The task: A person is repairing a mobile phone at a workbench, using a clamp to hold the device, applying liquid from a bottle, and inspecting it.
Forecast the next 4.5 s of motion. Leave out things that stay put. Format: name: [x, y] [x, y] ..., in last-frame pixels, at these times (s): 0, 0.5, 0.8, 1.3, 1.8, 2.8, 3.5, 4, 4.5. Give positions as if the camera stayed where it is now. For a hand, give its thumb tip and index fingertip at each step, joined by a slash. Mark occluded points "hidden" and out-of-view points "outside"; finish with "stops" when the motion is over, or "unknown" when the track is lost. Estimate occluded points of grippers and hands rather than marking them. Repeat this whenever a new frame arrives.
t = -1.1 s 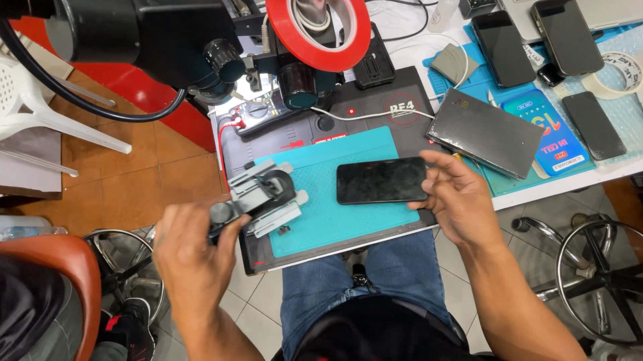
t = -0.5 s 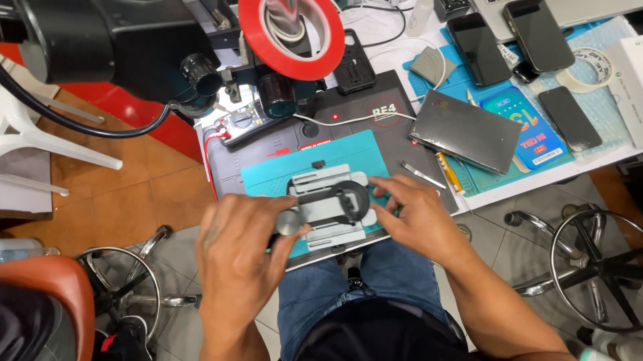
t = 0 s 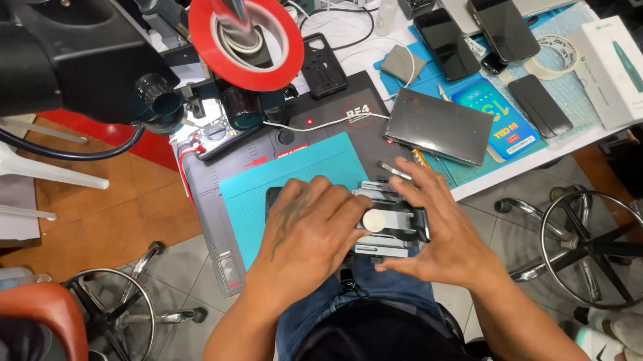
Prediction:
grey metal phone clamp: [387, 220] [453, 181] [558, 128] [571, 128] [557, 131] [491, 113] [502, 107] [502, 107] hidden
flat dark grey box: [439, 126] [439, 126] [439, 126] [439, 126] [449, 146] [394, 154] [427, 199] [618, 117] [424, 66]
left hand: [371, 225]/[364, 206] [408, 201]/[406, 143] [336, 244]/[314, 175] [401, 164]/[420, 122] [402, 142]/[461, 123] [351, 149]/[400, 135] [393, 210]/[435, 183] [349, 257]/[360, 200] [281, 339]/[272, 325]
right hand: [377, 271]/[391, 182] [438, 234]/[479, 183] [519, 170]/[582, 148] [535, 171]/[599, 152] [530, 176]/[581, 148] [484, 156]/[525, 101] [413, 251]/[448, 184] [605, 161]/outside [418, 116]/[452, 54]

